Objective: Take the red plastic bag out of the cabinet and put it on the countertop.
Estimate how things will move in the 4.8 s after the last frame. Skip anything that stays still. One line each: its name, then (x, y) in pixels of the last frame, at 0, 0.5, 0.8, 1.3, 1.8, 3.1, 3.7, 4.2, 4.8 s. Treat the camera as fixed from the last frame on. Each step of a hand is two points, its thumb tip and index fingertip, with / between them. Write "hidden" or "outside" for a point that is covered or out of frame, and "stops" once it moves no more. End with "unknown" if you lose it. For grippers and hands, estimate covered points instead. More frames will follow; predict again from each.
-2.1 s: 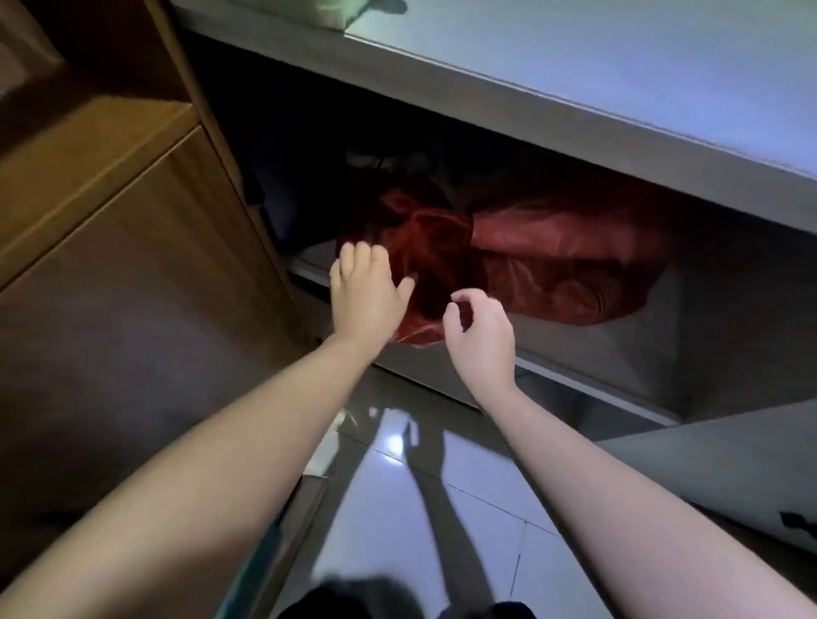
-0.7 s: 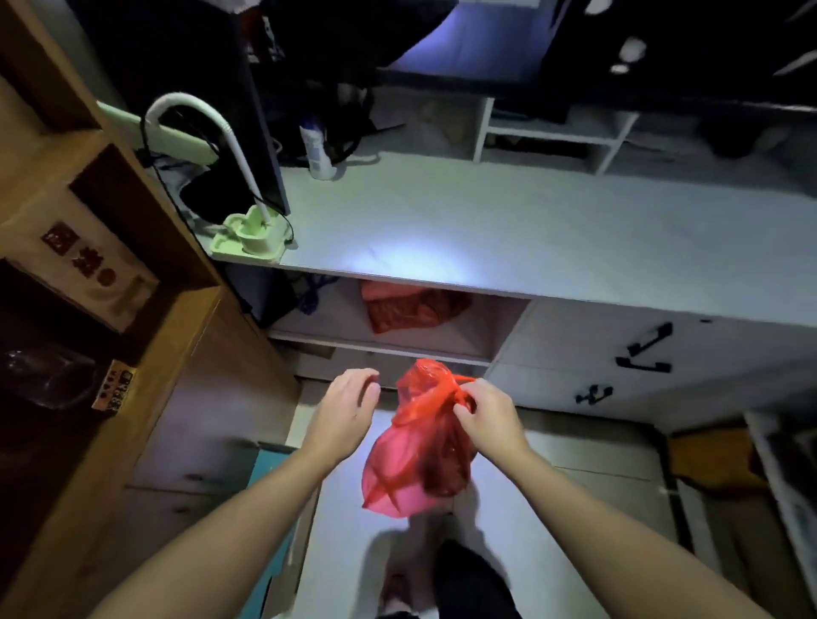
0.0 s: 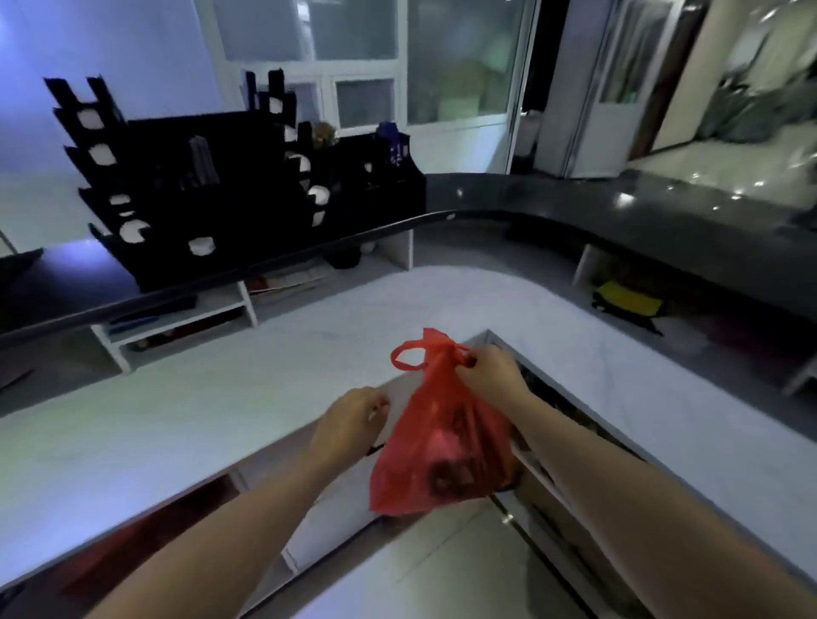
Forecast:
red plastic bag of lids: (440, 444) (560, 298) (559, 282) (548, 307) stops
red plastic bag of paper cups: (134, 549) (134, 549) (134, 549) (134, 549) (134, 549) (134, 549) (134, 549) (134, 549) (121, 539)
left hand: (383, 405)/(385, 410) (524, 310)/(522, 309) (528, 288)/(531, 290) (509, 281)/(510, 287) (500, 279)/(489, 288) outside outside outside (101, 605)/(101, 607)
right hand: (462, 369)/(466, 379) (596, 246)/(586, 251) (587, 242)/(581, 242) (547, 276)/(550, 277) (528, 280)/(531, 277) outside outside (97, 608)/(108, 616) (146, 570)/(147, 563)

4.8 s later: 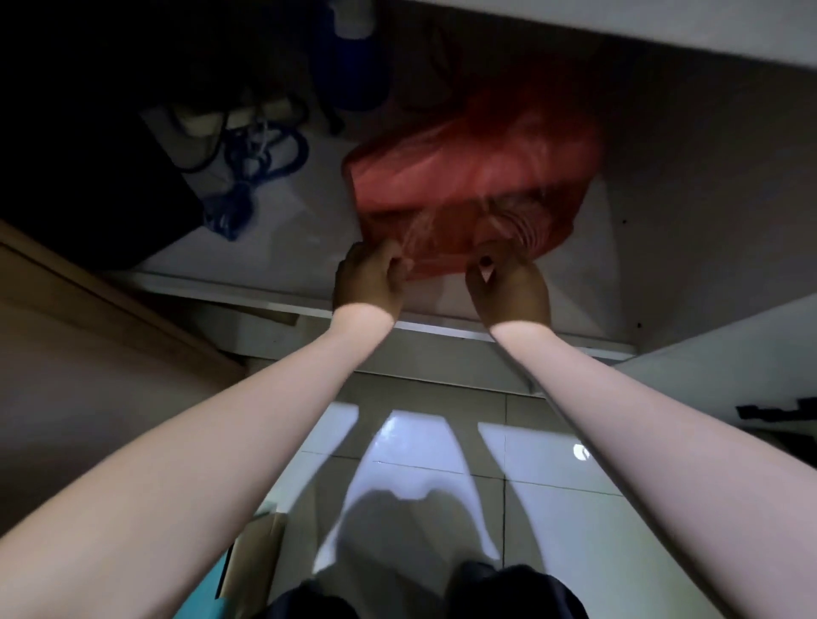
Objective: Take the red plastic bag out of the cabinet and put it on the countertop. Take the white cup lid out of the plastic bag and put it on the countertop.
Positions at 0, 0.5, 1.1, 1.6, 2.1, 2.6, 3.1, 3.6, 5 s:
red plastic bag of paper cups: (472, 185) (420, 258) (353, 341) outside hidden hidden hidden hidden hidden
left hand: (396, 271)/(393, 273) (330, 372)/(312, 390) (248, 475)/(244, 488) outside unknown
right hand: (476, 269)/(475, 259) (468, 276)/(473, 200) (493, 293)/(481, 297) outside unknown

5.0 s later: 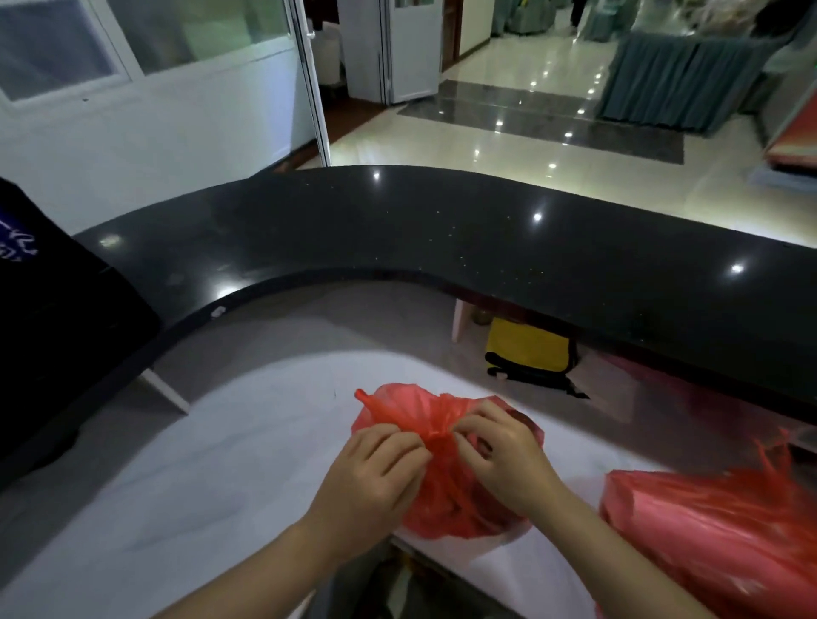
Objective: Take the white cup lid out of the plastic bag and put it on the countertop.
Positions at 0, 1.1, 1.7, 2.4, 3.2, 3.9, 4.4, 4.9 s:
left hand: (419, 463)/(423, 449) (414, 418)/(411, 417) (428, 407)/(423, 411) (422, 404)/(428, 396) (395, 448)/(410, 410) (422, 448)/(422, 427) (312, 413)/(318, 409) (409, 410)/(421, 390)
right hand: (454, 438)/(448, 432) (452, 433)/(453, 427) (456, 433)/(458, 426) (456, 453)/(450, 448) (528, 457)/(504, 415) (456, 453)/(445, 430) (577, 457)/(567, 446) (450, 447)/(447, 394)

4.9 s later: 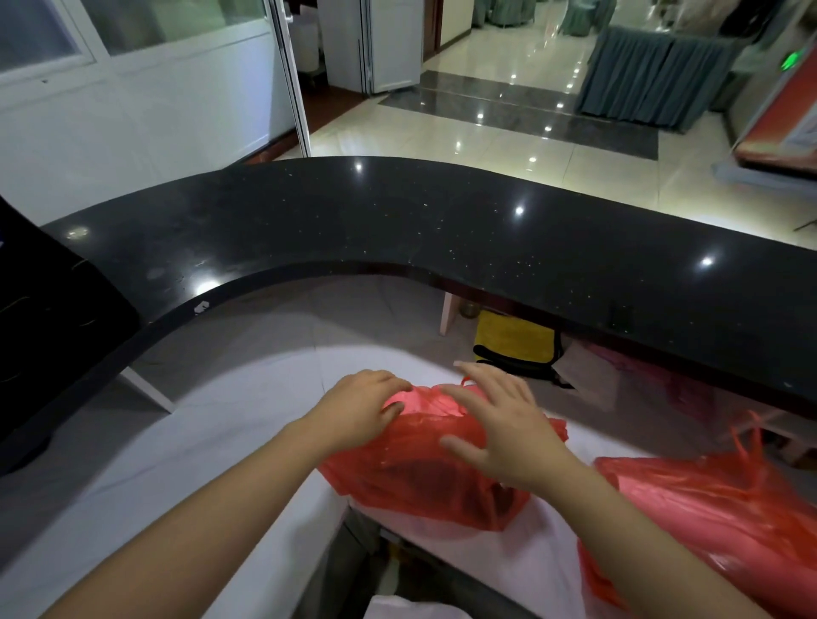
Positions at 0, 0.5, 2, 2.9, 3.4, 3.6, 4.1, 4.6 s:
red plastic bag of lids: (428, 462) (444, 469) (438, 467) (401, 431) (416, 436) (419, 447) (423, 452) (420, 441)
left hand: (401, 403)/(413, 383) (395, 495)/(401, 436) (374, 435)/(395, 389) (385, 406)/(407, 364) (383, 355)/(384, 365) (380, 366)/(381, 376) (362, 387)/(367, 378) (399, 413)/(413, 397)
right hand: (445, 439)/(441, 386) (514, 532)/(503, 517) (471, 451)/(457, 419) (427, 397)/(427, 375) (433, 393)/(434, 371) (437, 391)/(435, 381) (446, 386)/(443, 383) (435, 401)/(432, 398)

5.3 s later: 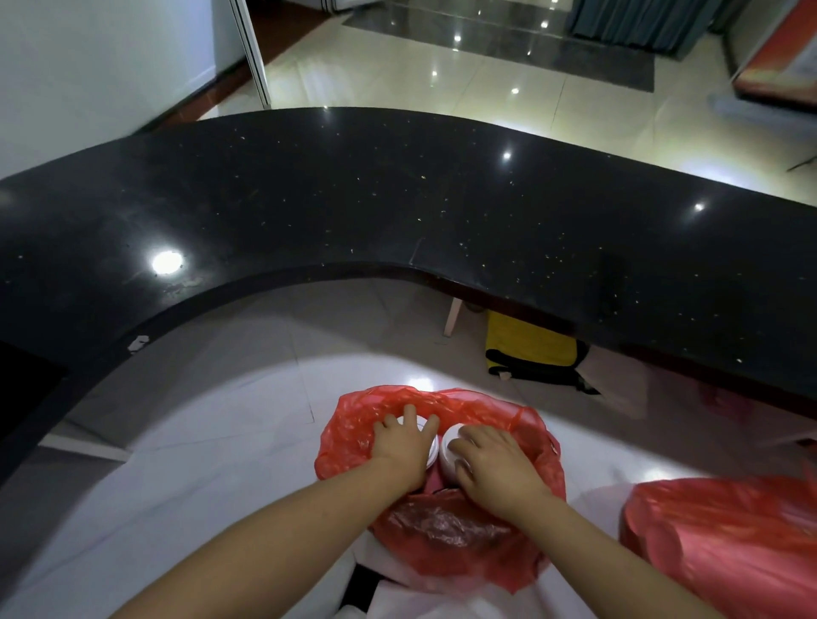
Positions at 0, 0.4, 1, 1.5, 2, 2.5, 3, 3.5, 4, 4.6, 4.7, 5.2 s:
red plastic bag of lids: (442, 495) (442, 495) (442, 495) (442, 495) (442, 495) (442, 495) (442, 495) (442, 495) (442, 495) (433, 476) stops
stack of white cup lids: (416, 442) (413, 435) (427, 437) (429, 498) outside outside outside outside stops
stack of white cup lids: (457, 449) (457, 449) (457, 449) (457, 449) (457, 449) (457, 449) (457, 449) (457, 449) (457, 449) (457, 449) (466, 450) (476, 453)
left hand: (416, 473)/(429, 412) (426, 462)/(427, 402) (442, 478)/(439, 407) (443, 544)/(421, 451) outside outside outside outside (414, 580)/(404, 580) (460, 452)/(446, 446) (466, 450)/(444, 440) (496, 460)/(458, 446)
right hand: (460, 462)/(453, 453) (461, 458)/(456, 450) (418, 450)/(433, 427) (445, 490)/(444, 458) outside outside outside outside (498, 513)/(508, 555) (498, 467)/(489, 444) stops

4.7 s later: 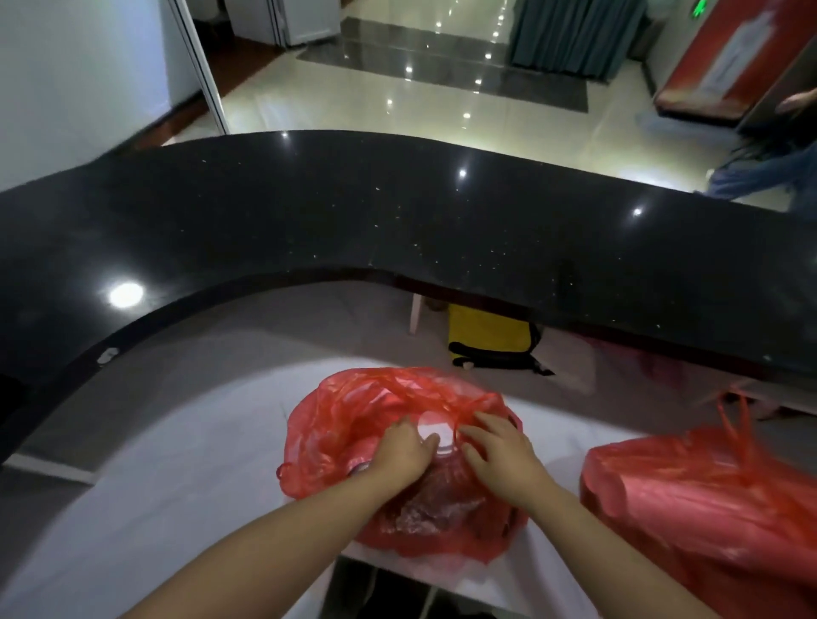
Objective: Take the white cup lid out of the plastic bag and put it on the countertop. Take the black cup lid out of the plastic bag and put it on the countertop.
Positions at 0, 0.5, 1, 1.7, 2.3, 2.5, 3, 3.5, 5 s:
red plastic bag of lids: (406, 466) (409, 467) (415, 466) (402, 384) (402, 384) (402, 384) (402, 384) (402, 384) (386, 459)
stack of white cup lids: (435, 434) (445, 435) (433, 423) outside outside outside outside hidden hidden
left hand: (434, 433)/(414, 428) (463, 438)/(428, 432) (439, 420)/(413, 415) outside outside outside outside outside (447, 436)/(450, 438)
right hand: (464, 443)/(458, 422) (470, 446)/(461, 427) (490, 413)/(491, 425) outside/(268, 608) outside outside outside outside (490, 411)/(516, 390)

